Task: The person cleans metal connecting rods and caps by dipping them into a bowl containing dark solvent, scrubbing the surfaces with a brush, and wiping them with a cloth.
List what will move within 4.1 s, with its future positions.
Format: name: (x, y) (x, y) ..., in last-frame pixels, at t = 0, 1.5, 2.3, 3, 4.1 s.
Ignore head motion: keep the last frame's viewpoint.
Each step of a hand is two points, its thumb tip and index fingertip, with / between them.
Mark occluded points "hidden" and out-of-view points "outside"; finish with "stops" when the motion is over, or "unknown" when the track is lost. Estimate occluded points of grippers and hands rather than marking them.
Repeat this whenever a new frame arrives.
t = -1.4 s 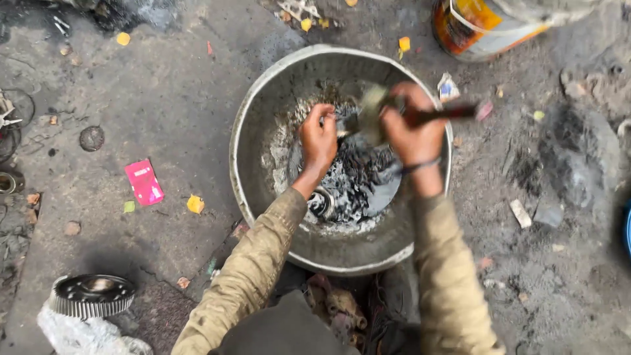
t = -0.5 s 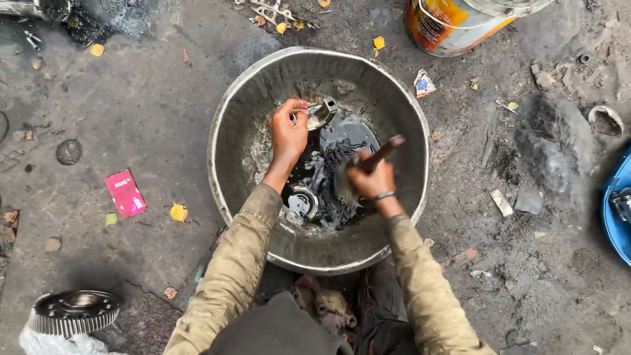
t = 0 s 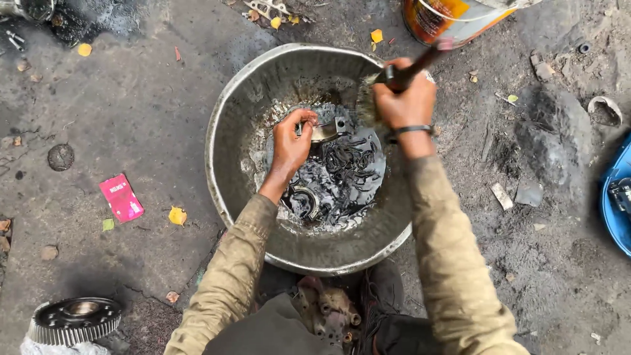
paintbrush with red-tipped handle: (396, 81) (350, 125) (359, 180) (337, 128) (311, 167)
metal connecting rod: (323, 130) (303, 126) (310, 111) (294, 110) (275, 130)
left hand: (311, 121)/(316, 116) (305, 120)/(308, 115) (312, 119)/(300, 115) (297, 116)/(289, 117) (287, 130)/(276, 128)
right hand: (380, 84)/(386, 67) (330, 126)/(334, 111) (348, 176)/(353, 163) (328, 119)/(338, 111) (307, 160)/(309, 145)

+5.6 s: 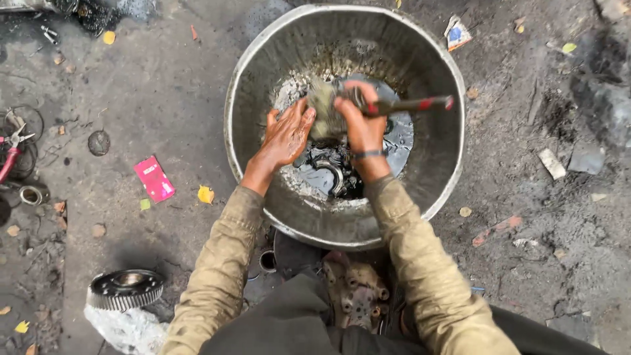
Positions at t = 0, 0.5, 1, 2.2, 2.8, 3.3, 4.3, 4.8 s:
paintbrush with red-tipped handle: (365, 106) (356, 136) (371, 103) (364, 136) (359, 131) (357, 110) (366, 96) (368, 151)
metal connecting rod: (304, 110) (308, 122) (317, 130) (318, 134) (310, 123) (298, 123) (323, 143) (311, 146)
left hand: (309, 120)/(308, 102) (313, 111)/(309, 104) (306, 117)/(308, 110) (312, 109)/(316, 93) (301, 103)/(281, 74) (292, 97)/(270, 74) (312, 107)/(306, 95) (278, 112)/(296, 107)
right hand: (342, 104)/(345, 91) (342, 130)/(347, 119) (354, 103)/(363, 90) (349, 132)/(356, 116) (354, 129)/(353, 114) (337, 108)/(344, 90) (362, 104)/(368, 84) (352, 144)/(360, 132)

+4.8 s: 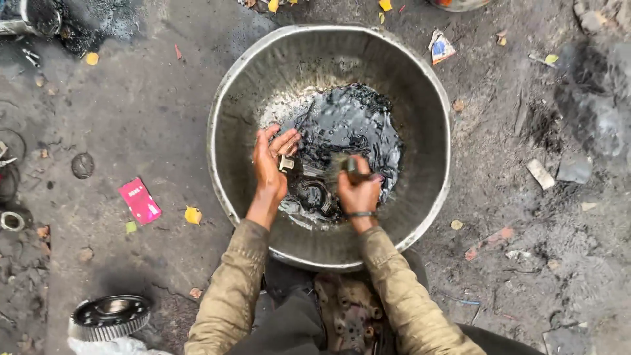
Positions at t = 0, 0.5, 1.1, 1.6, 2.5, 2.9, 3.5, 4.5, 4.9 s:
paintbrush with red-tipped handle: (351, 170) (335, 167) (314, 169) (328, 192) (332, 164) (346, 133) (315, 185) (311, 173) (312, 169)
metal connecting rod: (294, 166) (291, 171) (281, 156) (290, 163) (277, 170) (266, 159) (265, 168) (263, 166) (259, 171)
left hand: (258, 132)/(278, 126) (236, 136)/(267, 136) (267, 119)/(277, 116) (268, 124)/(281, 118) (230, 126)/(245, 145) (249, 146)/(248, 168) (252, 162)/(249, 182) (251, 152)/(248, 149) (253, 153)/(252, 158)
right hand: (335, 164)/(342, 151) (326, 165)/(333, 148) (309, 172)/(312, 151) (316, 186)/(317, 166) (323, 167)/(327, 149) (340, 140)/(343, 118) (298, 185)/(307, 166) (297, 180)/(296, 159) (299, 183)/(294, 171)

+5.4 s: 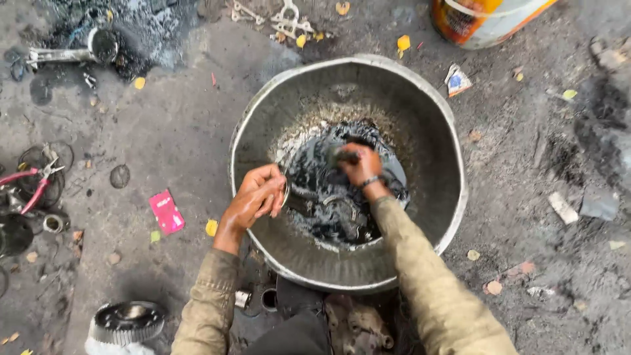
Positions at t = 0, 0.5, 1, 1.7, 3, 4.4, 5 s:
paintbrush with red-tipped handle: (345, 157) (312, 171) (351, 147) (356, 149) (311, 137) (374, 152) (372, 160)
metal connecting rod: (289, 196) (286, 190) (306, 195) (315, 168) (292, 176) (284, 186) (288, 180)
left hand: (279, 174)/(277, 187) (279, 176)/(274, 178) (313, 207)/(305, 179) (328, 186)/(304, 167) (307, 187)/(290, 176) (295, 193)/(285, 173) (297, 189)/(288, 168)
right hand: (338, 163)/(340, 149) (297, 174)/(296, 164) (347, 155)/(352, 140) (340, 148)/(347, 121) (315, 138)/(321, 117) (369, 159)/(386, 150) (356, 139)/(363, 151)

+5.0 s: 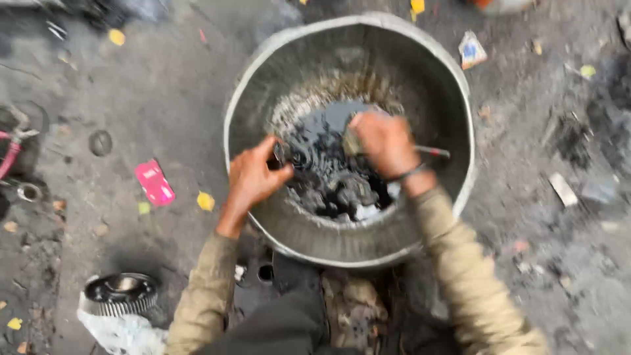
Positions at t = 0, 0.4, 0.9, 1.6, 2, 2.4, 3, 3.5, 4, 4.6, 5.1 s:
paintbrush with red-tipped handle: (385, 147) (385, 147) (385, 147) (355, 145) (374, 145) (342, 153) (349, 139) stops
metal connecting rod: (282, 160) (288, 157) (291, 161) (288, 160) (288, 158) (287, 159) (293, 159) (295, 162) (300, 157) (308, 158) (310, 154)
left hand: (291, 170)/(281, 146) (294, 167)/(283, 140) (302, 169)/(290, 145) (296, 166)/(284, 144) (297, 166)/(282, 145) (298, 167)/(283, 143) (299, 166)/(288, 147) (303, 165)/(288, 145) (308, 166)/(295, 145) (314, 167)/(302, 146) (314, 160)/(302, 144)
right hand: (357, 117)/(364, 130) (577, 100)/(588, 83) (406, 118)/(409, 108) (352, 147)/(351, 143) (331, 142)/(337, 137) (340, 129)/(353, 132) (414, 71)/(408, 80) (494, 141)/(501, 129) (518, 100)/(504, 112) (520, 117)/(512, 125) (550, 103)/(559, 92)

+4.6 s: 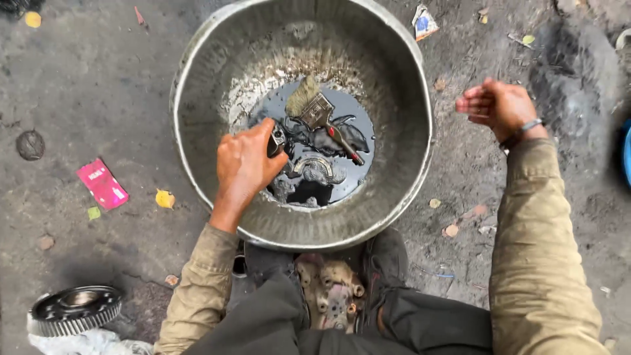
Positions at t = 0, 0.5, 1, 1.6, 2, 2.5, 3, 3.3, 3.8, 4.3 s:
metal connecting rod: (277, 141) (279, 137) (278, 134) (276, 134) (271, 137) (273, 134) (265, 136) (271, 139) (271, 126) (284, 128)
left hand: (284, 150)/(270, 128) (284, 143)/(269, 126) (286, 145)/(271, 125) (282, 144)/(267, 127) (278, 143)/(263, 126) (279, 142)/(264, 125) (270, 142)/(257, 123) (286, 143)/(268, 112) (302, 147)/(300, 123) (306, 157)/(302, 140)
right hand: (486, 85)/(480, 93) (516, 67)/(524, 55) (469, 106)/(464, 95) (475, 97)/(504, 69) (469, 95)/(490, 69) (454, 94)/(450, 92) (460, 113)/(465, 89) (454, 102)/(464, 66) (347, 91)/(319, 83) (335, 91)/(310, 89)

